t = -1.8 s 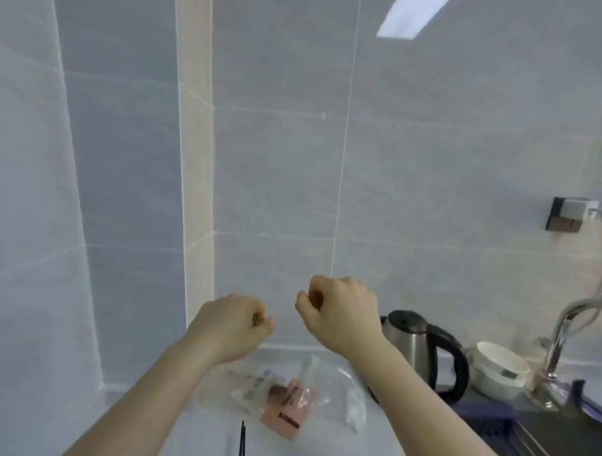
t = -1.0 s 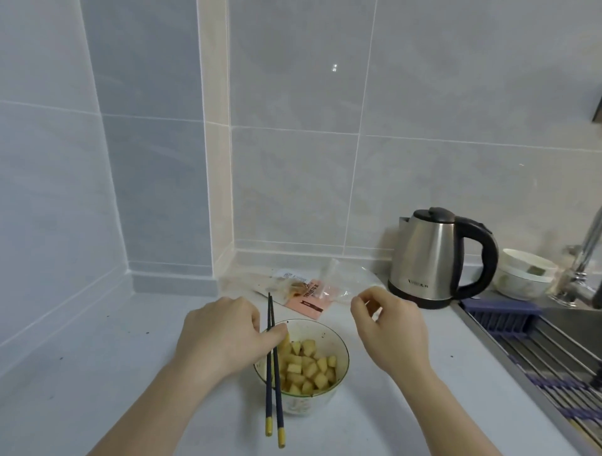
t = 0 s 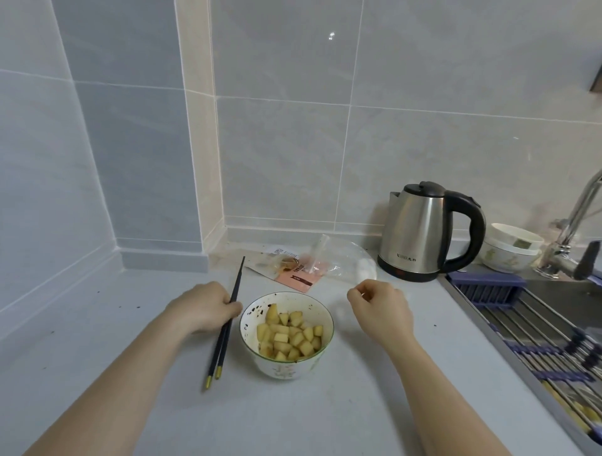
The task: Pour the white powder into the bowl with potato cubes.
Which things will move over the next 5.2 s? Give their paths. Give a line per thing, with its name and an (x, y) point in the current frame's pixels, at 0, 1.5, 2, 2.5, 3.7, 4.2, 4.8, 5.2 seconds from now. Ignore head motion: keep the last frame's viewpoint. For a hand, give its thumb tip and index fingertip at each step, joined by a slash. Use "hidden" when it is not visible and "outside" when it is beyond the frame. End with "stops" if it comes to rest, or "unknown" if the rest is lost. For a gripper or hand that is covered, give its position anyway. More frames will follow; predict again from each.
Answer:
pair of black chopsticks with gold ends: (227, 324) (233, 352) stops
clear zip bag of white powder: (343, 260) (340, 274) (320, 281) (302, 292) (312, 296) (339, 277) (254, 219) (277, 255)
left hand: (239, 303)/(215, 314) (240, 262)/(247, 291) (270, 266)/(282, 294) (285, 280)/(297, 296) (291, 281)/(303, 294) (269, 266)/(284, 278) (230, 242)/(252, 239) (231, 243)/(250, 256)
right hand: (357, 292)/(353, 302) (354, 282)/(355, 285) (319, 295)/(333, 297) (310, 294)/(312, 292) (287, 319)/(301, 294) (331, 254)/(341, 261) (277, 210)/(276, 218) (307, 284)/(305, 289)

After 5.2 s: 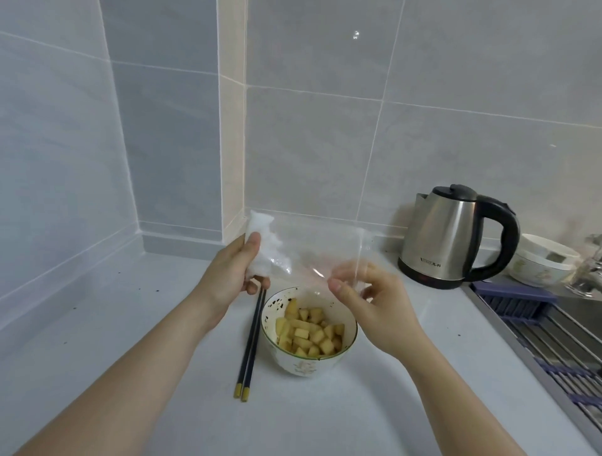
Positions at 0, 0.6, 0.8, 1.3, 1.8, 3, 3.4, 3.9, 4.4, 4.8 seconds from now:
clear zip bag of white powder: (303, 248) (308, 254) (308, 249) (307, 270) (311, 267) (307, 275) stops
left hand: (256, 232)/(274, 247) (260, 218)/(273, 229) (259, 216)/(270, 216) (294, 261)/(283, 243) (296, 291)/(299, 273) (297, 294)/(295, 286) (298, 301)/(301, 283) stops
right hand: (333, 280)/(332, 285) (320, 298)/(328, 300) (321, 297)/(329, 297) (326, 288)/(328, 298) (330, 283)/(327, 298) (314, 303)/(321, 307) (319, 299)/(322, 302) (319, 304)/(325, 311) (316, 303)/(321, 309) (314, 304)/(316, 306)

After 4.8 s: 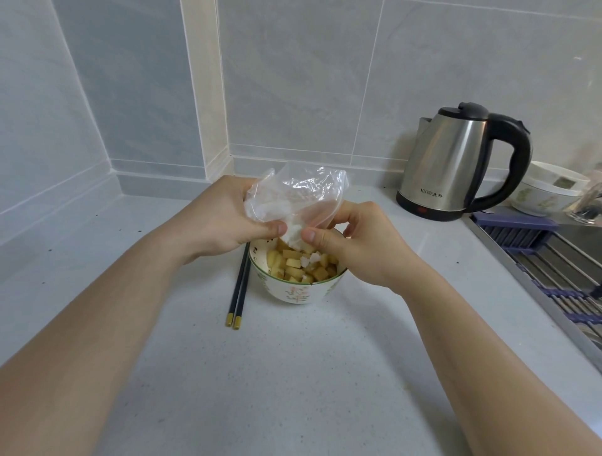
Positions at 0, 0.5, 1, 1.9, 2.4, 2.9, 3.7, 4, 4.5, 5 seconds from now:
clear zip bag of white powder: (297, 201) (298, 199) (280, 166) (354, 197) (352, 211) (344, 210) stops
left hand: (285, 227)/(288, 208) (286, 228)/(289, 209) (285, 199)/(285, 188) (264, 164)/(272, 164) (326, 188)/(325, 193) (305, 172)/(313, 181) (307, 174)/(314, 177) (307, 176)/(314, 176) (308, 177)/(316, 176) (314, 182)/(319, 180)
right hand: (305, 231)/(308, 234) (310, 224)/(314, 229) (305, 178)/(301, 187) (373, 169)/(371, 168) (364, 191)/(386, 173) (385, 176)/(382, 182) (376, 181)/(375, 181) (372, 183)/(374, 181) (369, 186)/(375, 179) (364, 191)/(370, 188)

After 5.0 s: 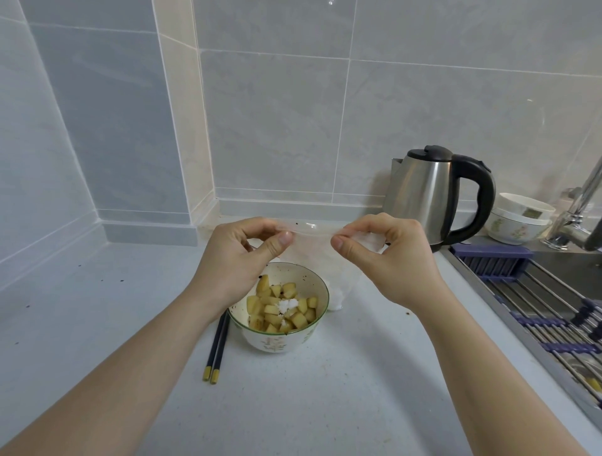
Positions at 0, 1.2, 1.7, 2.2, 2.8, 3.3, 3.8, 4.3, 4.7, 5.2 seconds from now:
clear zip bag of white powder: (316, 260) (315, 265) (317, 264) (315, 262) (314, 259) (309, 257) (169, 196) hidden hidden hidden
left hand: (288, 232)/(291, 229) (309, 248)/(315, 237) (301, 243)/(298, 243) (292, 236)/(292, 239) (282, 231)/(283, 232) (276, 226)/(278, 226) (84, 115)/(70, 109) unknown
right hand: (333, 239)/(338, 237) (318, 242)/(320, 247) (330, 241)/(331, 243) (337, 237)/(337, 242) (339, 235)/(345, 239) (342, 221)/(348, 222) (235, 126)/(263, 137) unknown

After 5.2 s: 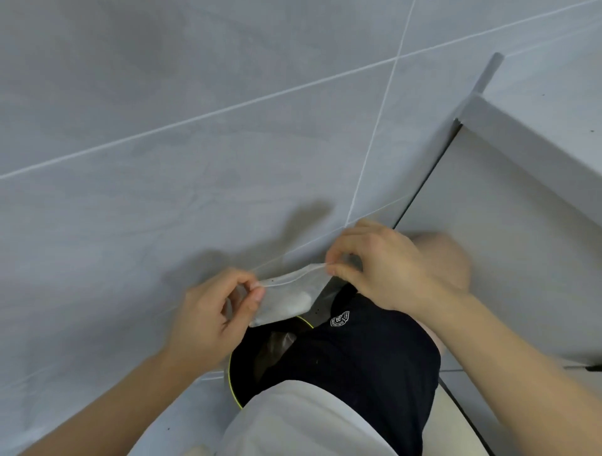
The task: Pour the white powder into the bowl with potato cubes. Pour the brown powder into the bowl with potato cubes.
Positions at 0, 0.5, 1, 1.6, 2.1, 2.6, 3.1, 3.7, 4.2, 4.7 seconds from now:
clear zip bag of white powder: (287, 294) (267, 323) (273, 347) hidden hidden hidden hidden hidden hidden hidden
left hand: (258, 289)/(255, 293) (240, 325)/(232, 327) (253, 299)/(258, 298) outside outside outside outside unknown
right hand: (325, 267)/(331, 266) (295, 298)/(296, 300) (329, 265)/(333, 266) outside outside outside outside unknown

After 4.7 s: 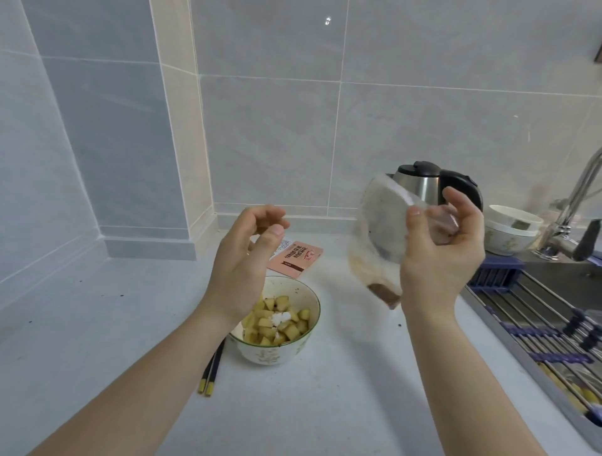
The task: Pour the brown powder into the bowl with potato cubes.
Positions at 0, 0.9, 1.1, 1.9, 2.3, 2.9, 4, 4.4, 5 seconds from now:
clear zip bag of brown powder: (386, 240) (307, 269) (302, 269) (308, 289) (310, 288) (298, 268) (283, 251) (279, 237) (250, 191)
left hand: (275, 228)/(287, 217) (282, 242)/(289, 277) (287, 242)/(292, 281) (298, 257)/(299, 284) (297, 261)/(294, 289) (294, 260)/(295, 284) (284, 255)/(280, 284) (232, 218)/(233, 267) (212, 220)/(235, 234)
right hand: (417, 209)/(442, 195) (299, 262)/(291, 255) (297, 265)/(291, 270) (306, 259)/(308, 291) (305, 268)/(314, 292) (309, 263)/(317, 280) (297, 285)/(296, 263) (299, 246)/(302, 250) (275, 209)/(279, 217)

